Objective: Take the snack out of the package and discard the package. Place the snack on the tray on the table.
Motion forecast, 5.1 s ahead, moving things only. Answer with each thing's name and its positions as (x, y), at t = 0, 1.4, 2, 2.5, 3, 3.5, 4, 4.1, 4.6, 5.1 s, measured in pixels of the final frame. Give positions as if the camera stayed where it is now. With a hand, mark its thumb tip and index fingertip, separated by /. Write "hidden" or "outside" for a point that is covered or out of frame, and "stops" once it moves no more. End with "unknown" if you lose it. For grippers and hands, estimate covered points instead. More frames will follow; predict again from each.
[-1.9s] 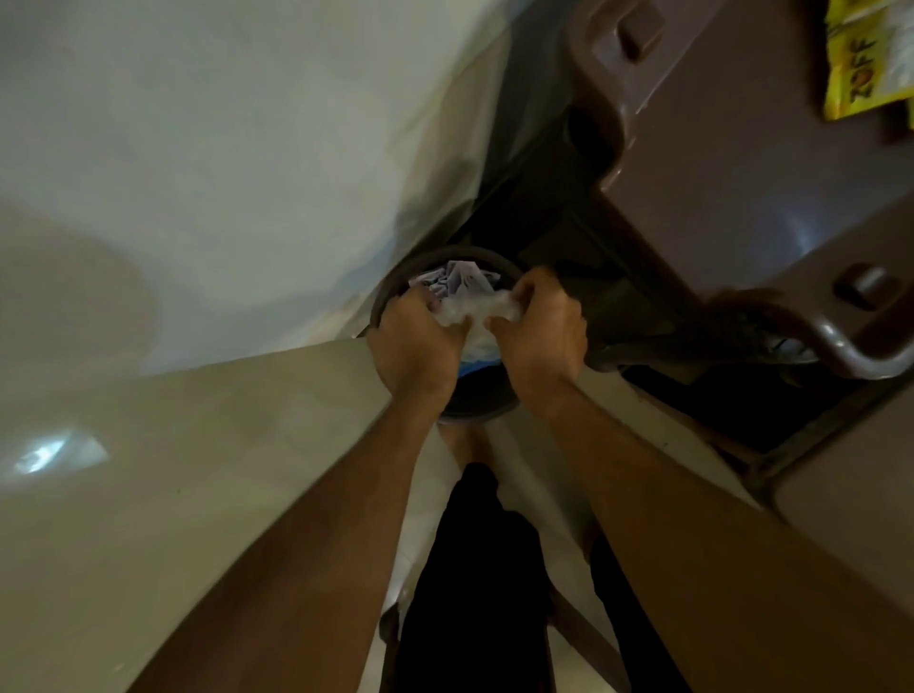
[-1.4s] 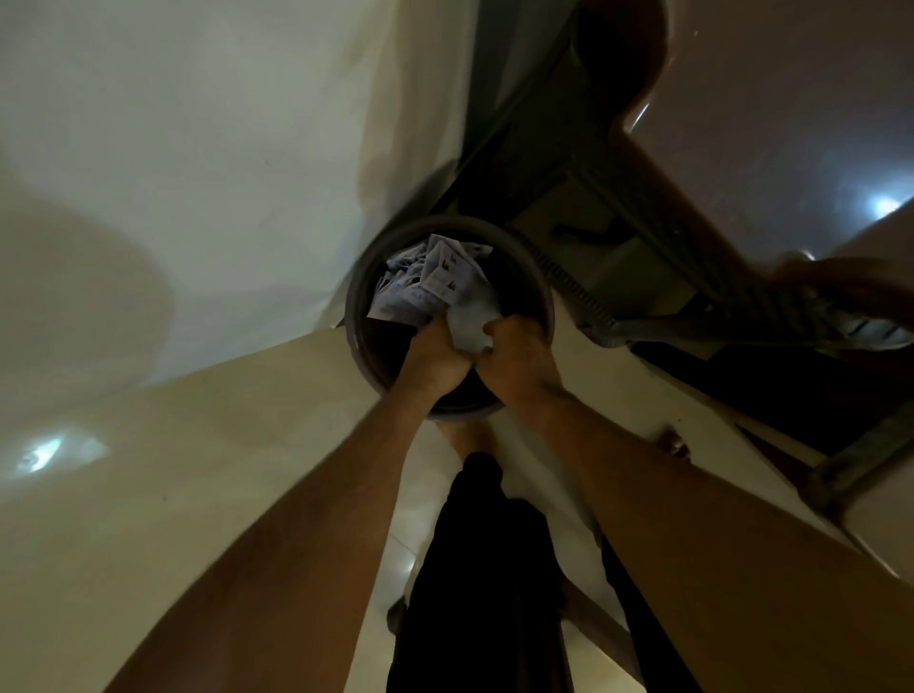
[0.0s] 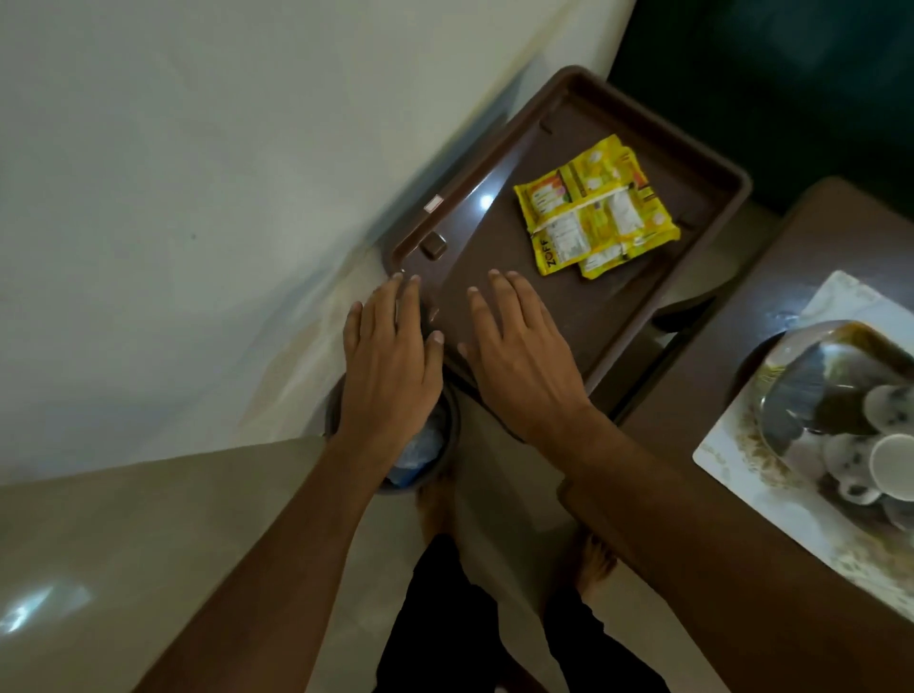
yellow Zoff soya chunks packet: (577, 204) (521, 247) (524, 261) (523, 263) (510, 264) (502, 259) stops
yellow Zoff soya chunks packet: (633, 246) (633, 246) (633, 246) (633, 246) (633, 246) (585, 209) (580, 209) (570, 220) (569, 235) (596, 242)
left hand: (433, 330)/(410, 282) (516, 176)/(524, 201) (497, 212)/(503, 199) (486, 211)/(484, 229) (474, 208)/(467, 223) (489, 218)/(475, 203) (544, 192)/(553, 208) (543, 178)/(560, 216) (539, 207)/(556, 205) (556, 208)/(560, 240)
right hand: (469, 339)/(484, 286) (535, 264)/(519, 261) (570, 214)/(573, 224) (577, 219)/(570, 229) (571, 225)/(574, 236) (615, 214)/(647, 196) (609, 230)/(607, 206) (577, 253)/(578, 225) (642, 187)/(626, 209) (662, 200)/(639, 228)

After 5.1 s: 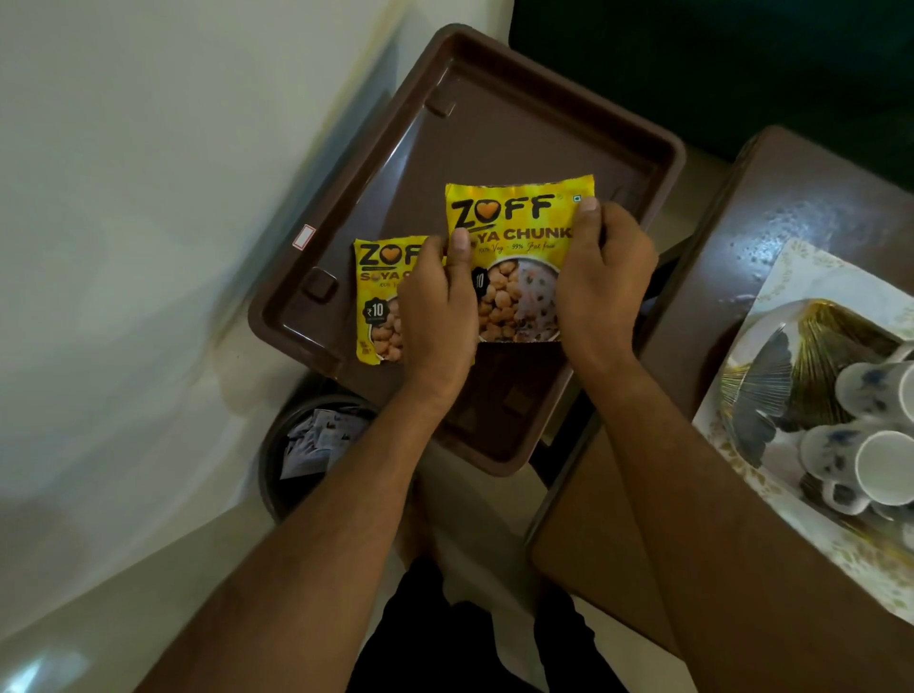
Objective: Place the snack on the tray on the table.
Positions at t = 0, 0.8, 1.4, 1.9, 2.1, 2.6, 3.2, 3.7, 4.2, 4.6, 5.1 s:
yellow Zoff soya chunks packet: (401, 300) (401, 300) (414, 302) (399, 298) (403, 293) (454, 287) (853, 359) outside outside outside outside
yellow Zoff soya chunks packet: (520, 260) (515, 264) (534, 269) (533, 278) (544, 280) (603, 305) outside outside outside outside outside
left hand: (459, 231)/(473, 270) (455, 254)/(422, 239) (418, 298)/(360, 272) (415, 297)/(401, 285) (410, 289)/(397, 272) (454, 282)/(436, 250) (782, 341)/(761, 301) outside outside/(885, 313) (849, 365)/(827, 329) (832, 366)/(825, 334)
right hand: (591, 203)/(568, 245) (513, 263)/(569, 219) (527, 264)/(566, 229) (517, 288)/(564, 245) (526, 286)/(572, 251) (589, 309)/(627, 276) outside outside outside outside outside

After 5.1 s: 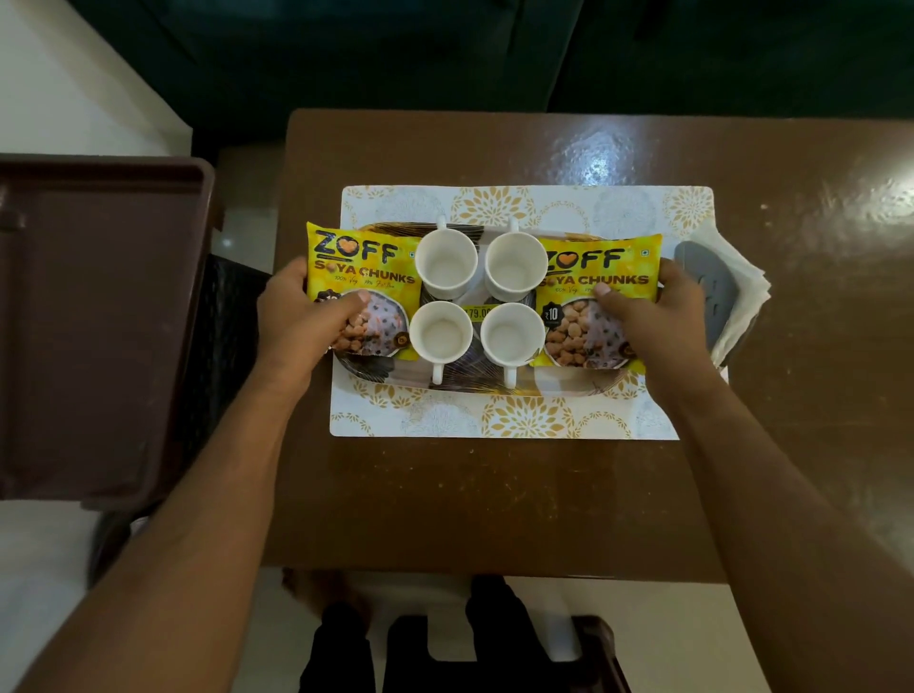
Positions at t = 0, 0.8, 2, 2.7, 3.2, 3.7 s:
left hand: (363, 296)/(346, 276) (367, 316)/(342, 288) (436, 272)/(410, 230) (443, 275)/(426, 231) (399, 303)/(374, 262) (463, 353)/(425, 313)
right hand: (599, 288)/(614, 274) (600, 299)/(646, 260) (520, 275)/(551, 230) (521, 277)/(540, 239) (578, 293)/(605, 261) (500, 353)/(541, 311)

